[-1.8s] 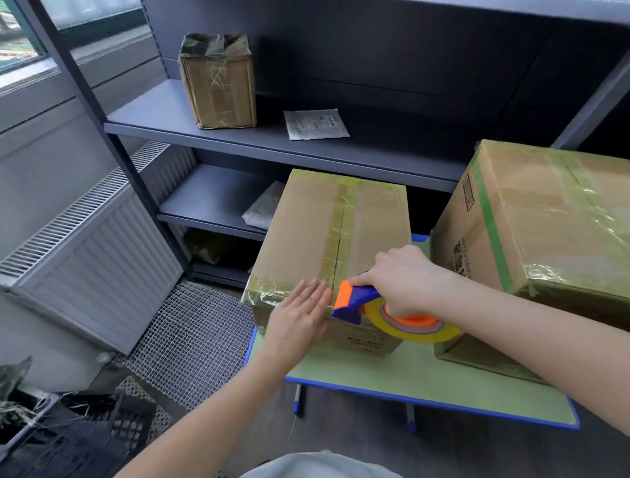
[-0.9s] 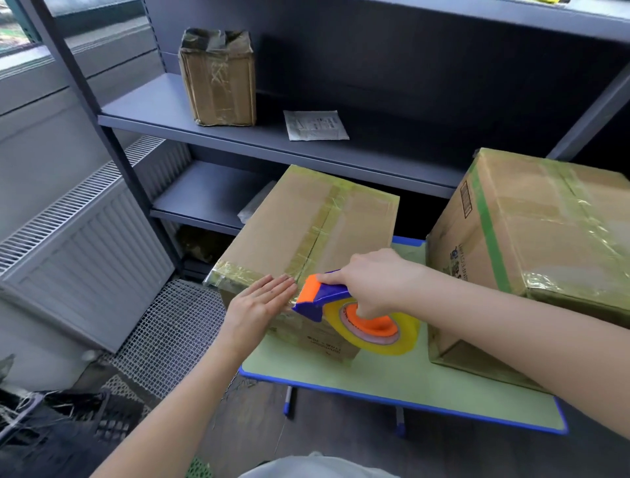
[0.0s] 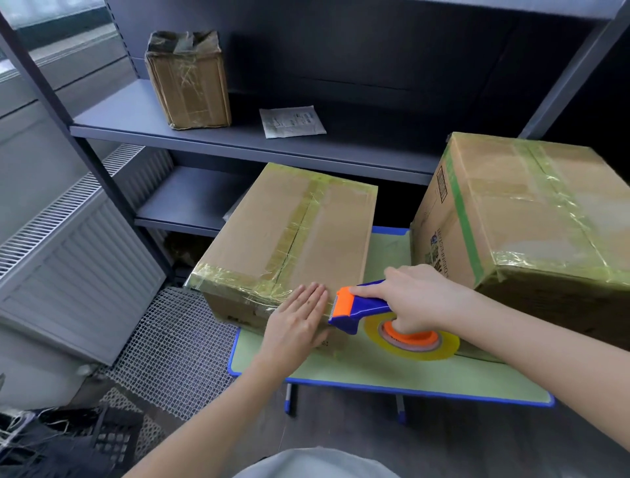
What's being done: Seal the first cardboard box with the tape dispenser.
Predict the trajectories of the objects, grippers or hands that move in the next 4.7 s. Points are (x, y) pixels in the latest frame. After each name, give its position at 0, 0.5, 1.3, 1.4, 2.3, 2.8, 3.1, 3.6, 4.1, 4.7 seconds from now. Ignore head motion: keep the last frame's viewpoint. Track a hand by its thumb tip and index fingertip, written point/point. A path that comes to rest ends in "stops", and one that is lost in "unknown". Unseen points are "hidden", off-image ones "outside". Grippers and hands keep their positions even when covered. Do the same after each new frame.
medium cardboard box with red stripe: (291, 248) (274, 241) (273, 242) (273, 241) (275, 237) (272, 242) (270, 247) (300, 255) (317, 253) (316, 252)
orange and blue tape dispenser: (394, 321) (352, 318) (380, 335) (382, 342) (387, 344) (318, 236) (297, 233) (323, 229) (333, 231) (333, 231)
left hand: (328, 321)/(320, 292) (295, 295)/(291, 280) (297, 304)/(292, 282) (296, 306)/(291, 283) (322, 299)/(308, 283) (268, 299)/(266, 281) (251, 307)/(246, 282) (316, 329)/(304, 294) (270, 287)/(273, 277) (237, 294)/(233, 308)
right hand: (376, 305)/(337, 275) (341, 306)/(310, 268) (373, 318)/(335, 290) (378, 322)/(341, 306) (385, 322)/(349, 292) (312, 252)/(306, 214) (290, 264)/(270, 232) (323, 257)/(297, 228) (302, 274)/(285, 256) (241, 286)/(229, 268)

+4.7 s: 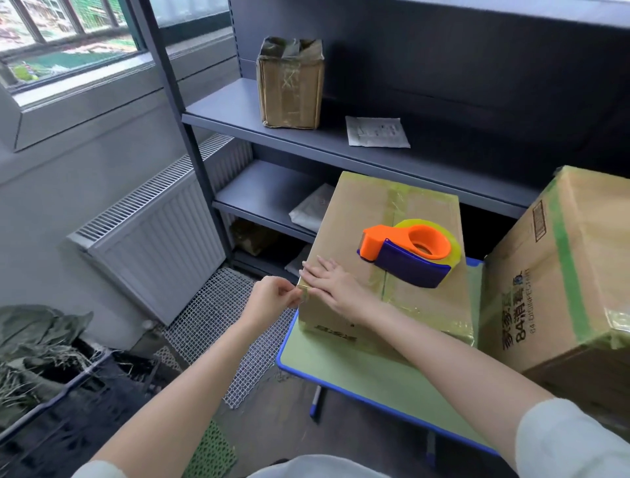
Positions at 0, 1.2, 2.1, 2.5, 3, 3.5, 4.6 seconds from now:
left hand: (303, 290)/(297, 304) (353, 305)/(351, 290) (419, 320)/(424, 302) (427, 323)/(429, 309) (464, 335)/(466, 322) (467, 336)/(464, 323) (425, 315)/(425, 311)
right hand: (309, 284)/(300, 264) (382, 312)/(370, 279) (429, 322)/(420, 287) (452, 309)/(437, 283) (468, 333)/(458, 288) (459, 331)/(455, 288) (455, 300)/(464, 306)

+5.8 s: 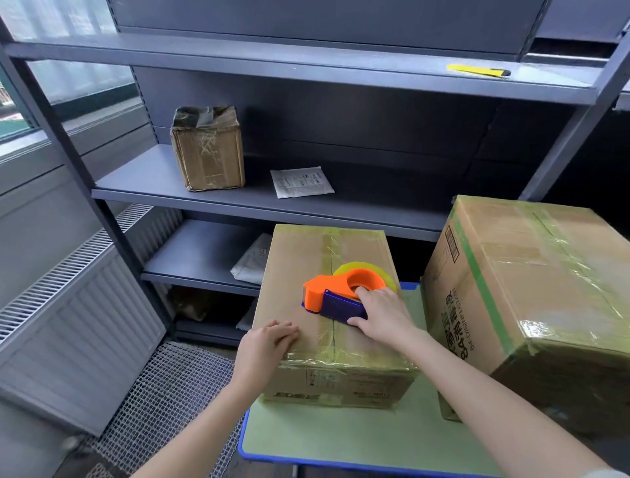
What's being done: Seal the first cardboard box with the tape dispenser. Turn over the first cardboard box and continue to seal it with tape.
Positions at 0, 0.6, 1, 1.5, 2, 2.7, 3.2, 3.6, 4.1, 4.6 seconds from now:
medium cardboard box with red stripe: (333, 315) (332, 315) (332, 315) (332, 315) (332, 315) (336, 310) (352, 306) (325, 289) (347, 296) (339, 295)
orange and blue tape dispenser: (346, 293) (385, 267) (513, 249) (546, 273) (556, 282) stops
left hand: (295, 334)/(297, 329) (364, 292)/(372, 269) (481, 271)/(491, 246) (519, 296)/(527, 268) (436, 276)/(448, 256) (304, 361)/(271, 308) (311, 345)/(293, 287) (358, 352)/(354, 280) (343, 333)/(310, 254) (301, 316)/(284, 276)
right hand: (343, 315)/(351, 294) (377, 286)/(391, 270) (506, 269)/(523, 249) (541, 290)/(558, 276) (460, 251)/(472, 237) (293, 372)/(309, 308) (316, 352)/(327, 296) (330, 342)/(369, 280) (341, 349)/(359, 274) (345, 335)/(357, 271)

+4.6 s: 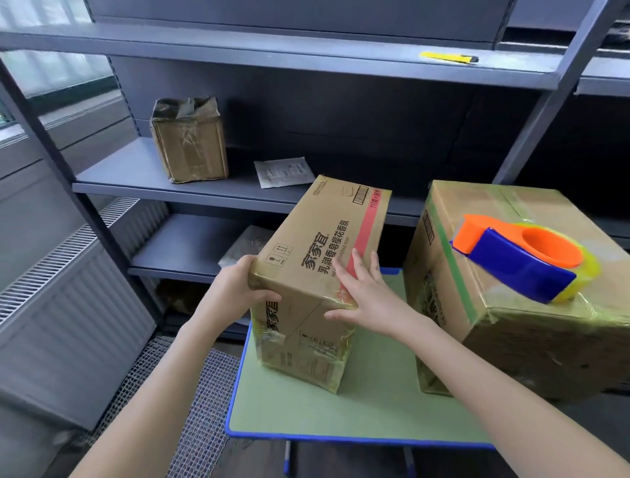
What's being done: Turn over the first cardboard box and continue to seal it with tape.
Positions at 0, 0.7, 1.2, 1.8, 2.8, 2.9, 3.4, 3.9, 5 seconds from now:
medium cardboard box with red stripe: (317, 276) (308, 287) (322, 308) (325, 310) (306, 306) (307, 307) (306, 310) (314, 305) (307, 310)
left hand: (280, 297)/(264, 260) (342, 340)/(336, 288) (326, 330)/(307, 292) (320, 321)/(307, 293) (252, 330)/(285, 304) (251, 344)/(280, 306) (309, 376)/(302, 322) (311, 304)/(297, 291) (301, 282)/(293, 282)
right hand: (322, 313)/(333, 252) (326, 338)/(360, 252) (358, 393)/(378, 307) (356, 394)/(383, 314) (367, 313)/(358, 288) (344, 308)/(355, 287) (309, 314)/(315, 282) (321, 297)/(324, 273) (347, 278)/(342, 258)

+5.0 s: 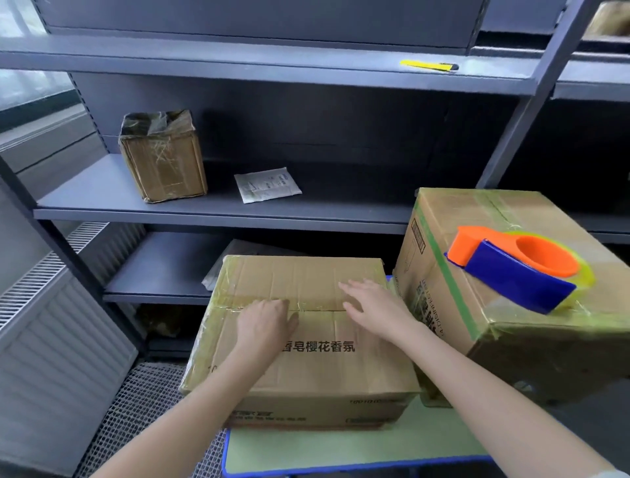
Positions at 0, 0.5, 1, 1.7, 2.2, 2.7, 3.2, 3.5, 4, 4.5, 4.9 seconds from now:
orange and blue tape dispenser: (519, 268) (515, 267) (501, 260) (354, 250) (296, 293) (292, 292) (274, 291) (280, 292) (286, 297) stops
left hand: (295, 306)/(286, 305) (445, 249)/(442, 232) (437, 238)/(451, 232) (320, 237)/(323, 241) (246, 296)/(241, 295) (233, 299)/(235, 294) (218, 282)/(215, 286) (180, 284)/(173, 294) (191, 296)/(186, 310) (213, 309)/(212, 305) (215, 297)/(209, 320)
right hand: (343, 298)/(336, 276) (468, 268)/(462, 257) (487, 258)/(524, 263) (351, 254)/(375, 245) (281, 271)/(281, 254) (291, 293)/(257, 251) (273, 285)/(232, 255) (277, 284)/(232, 259) (265, 288)/(234, 271) (265, 280)/(229, 273) (260, 283)/(224, 277)

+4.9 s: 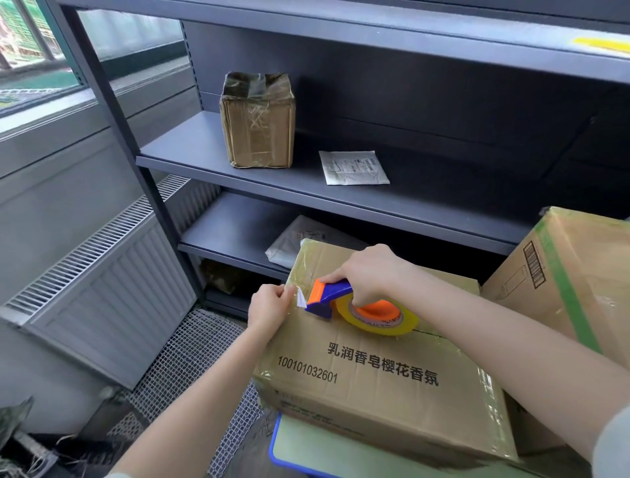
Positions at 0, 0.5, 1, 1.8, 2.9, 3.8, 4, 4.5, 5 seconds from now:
medium cardboard box with red stripe: (382, 357) (370, 355) (372, 355) (384, 358) (370, 348) (394, 354) (383, 351) (342, 349) (341, 352)
orange and blue tape dispenser: (362, 306) (354, 303) (358, 303) (414, 315) (405, 306) (467, 329) (458, 330) (420, 327) (474, 335)
left hand: (290, 283)/(282, 306) (289, 283)/(277, 300) (296, 282)/(278, 302) (306, 287)/(284, 269) (346, 324)/(327, 277) (379, 336)/(345, 279) (415, 355)/(373, 292) (367, 349)/(340, 292) (366, 351)/(343, 292)
right hand: (346, 284)/(308, 268) (320, 288)/(308, 266) (336, 295)/(314, 271) (393, 306)/(359, 282) (393, 295)/(352, 274) (440, 322)/(411, 287) (431, 312)/(399, 287) (397, 310)/(369, 286) (461, 326)/(414, 296)

